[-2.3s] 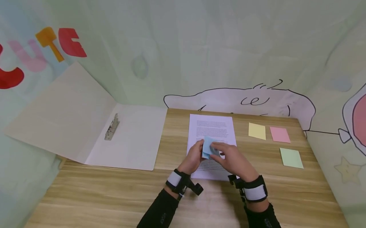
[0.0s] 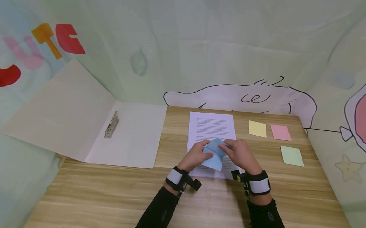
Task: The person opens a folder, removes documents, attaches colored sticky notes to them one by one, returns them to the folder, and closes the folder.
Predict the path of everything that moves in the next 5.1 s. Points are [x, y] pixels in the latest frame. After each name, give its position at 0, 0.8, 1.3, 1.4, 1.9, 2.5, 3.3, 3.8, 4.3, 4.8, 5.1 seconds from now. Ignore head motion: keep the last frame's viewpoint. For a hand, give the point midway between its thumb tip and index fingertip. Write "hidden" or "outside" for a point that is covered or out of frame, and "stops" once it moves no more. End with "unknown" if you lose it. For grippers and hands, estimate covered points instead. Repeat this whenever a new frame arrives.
blue sticky note pad: [212, 160] [212, 161] [206, 159] [204, 158] [178, 169] [153, 185] [144, 187] [146, 192] stops
single blue sticky note: [217, 146] [220, 145] [222, 144] [223, 143] [229, 141] [227, 142] [225, 143] [224, 142] [204, 128] [200, 122] [198, 121]
left hand: [208, 148] [207, 149] [202, 149] [199, 149] [173, 159] [149, 173] [139, 175] [142, 172] [175, 146] [186, 131] [187, 129]
right hand: [215, 149] [216, 146] [219, 144] [220, 143] [224, 143] [224, 144] [222, 146] [217, 145] [201, 131] [196, 123] [195, 120]

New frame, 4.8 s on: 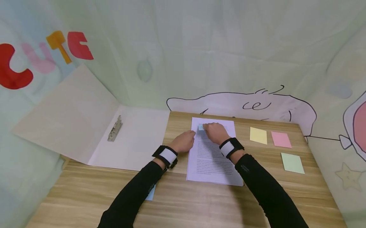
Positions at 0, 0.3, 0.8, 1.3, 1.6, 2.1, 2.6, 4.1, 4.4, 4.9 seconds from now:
left hand: [188, 135] [189, 133] [189, 132] [191, 134] [191, 135] [191, 137] [190, 140] [192, 136] [192, 137] [194, 139]
right hand: [198, 128] [197, 125] [195, 127] [195, 130] [194, 132] [190, 133] [189, 132] [211, 126] [232, 129] [239, 134]

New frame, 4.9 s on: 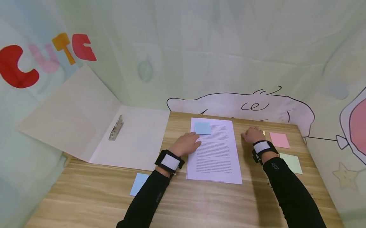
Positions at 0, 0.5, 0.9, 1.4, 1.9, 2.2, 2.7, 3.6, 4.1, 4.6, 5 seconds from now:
yellow sticky note pad: [264, 134] [247, 131] [246, 131] [246, 129] [249, 127] [238, 132] [224, 137] [206, 137] [207, 140] stops
left hand: [193, 139] [194, 144] [194, 145] [194, 144] [197, 146] [200, 148] [203, 150] [200, 133] stops
right hand: [238, 134] [240, 135] [240, 135] [242, 131] [244, 131] [238, 134] [221, 137] [199, 143] [200, 147] [202, 146] [205, 141]

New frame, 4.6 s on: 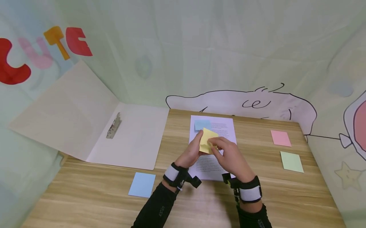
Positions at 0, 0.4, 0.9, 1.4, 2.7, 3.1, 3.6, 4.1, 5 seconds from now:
yellow sticky note pad: [208, 141] [209, 142] [210, 146] [209, 150] [203, 152] [173, 161] [139, 174] [118, 181] [120, 184]
single yellow sticky note: hidden hidden [211, 138] [208, 139] [226, 135] [221, 140] [220, 144] [219, 145] [220, 149]
left hand: [200, 131] [202, 130] [205, 139] [208, 139] [197, 145] [168, 152] [134, 163] [112, 169] [111, 174]
right hand: [202, 145] [205, 140] [208, 139] [205, 142] [220, 141] [216, 142] [213, 145] [212, 147] [216, 152]

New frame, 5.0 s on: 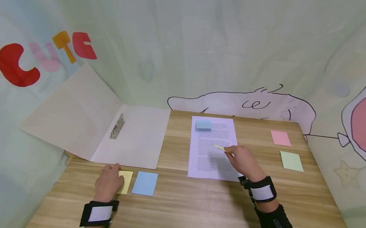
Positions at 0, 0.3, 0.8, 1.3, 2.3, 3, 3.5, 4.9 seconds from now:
single yellow sticky note: [221, 148] [219, 153] [217, 155] [217, 153] [218, 154] [224, 152] [221, 153] [221, 159]
left hand: [114, 173] [115, 169] [166, 163] [201, 164] [207, 167] [207, 171] [207, 171] [205, 174]
right hand: [217, 152] [216, 156] [215, 156] [214, 153] [210, 164] [205, 159] [208, 157] [224, 168]

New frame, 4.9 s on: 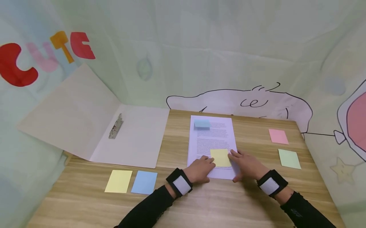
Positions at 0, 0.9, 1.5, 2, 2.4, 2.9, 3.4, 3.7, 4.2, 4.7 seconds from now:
single yellow sticky note: [220, 158] [220, 158] [220, 155] [218, 150] hidden hidden hidden hidden hidden hidden
printed paper sheet: [213, 146] [213, 146] [213, 143] [213, 139] [214, 135] [190, 127] [181, 119] [177, 115] [174, 118] [173, 123]
stack of printed paper sheets: hidden hidden [227, 174] [217, 166] [217, 161] [216, 159] [218, 164] [218, 165] [218, 169] [220, 172]
left hand: [204, 173] [203, 171] [208, 164] [204, 158] [197, 149] [172, 132] [153, 121] [147, 116] [143, 117] [140, 121]
right hand: [223, 167] [222, 165] [223, 154] [223, 157] [221, 161] [221, 163] [221, 165] stops

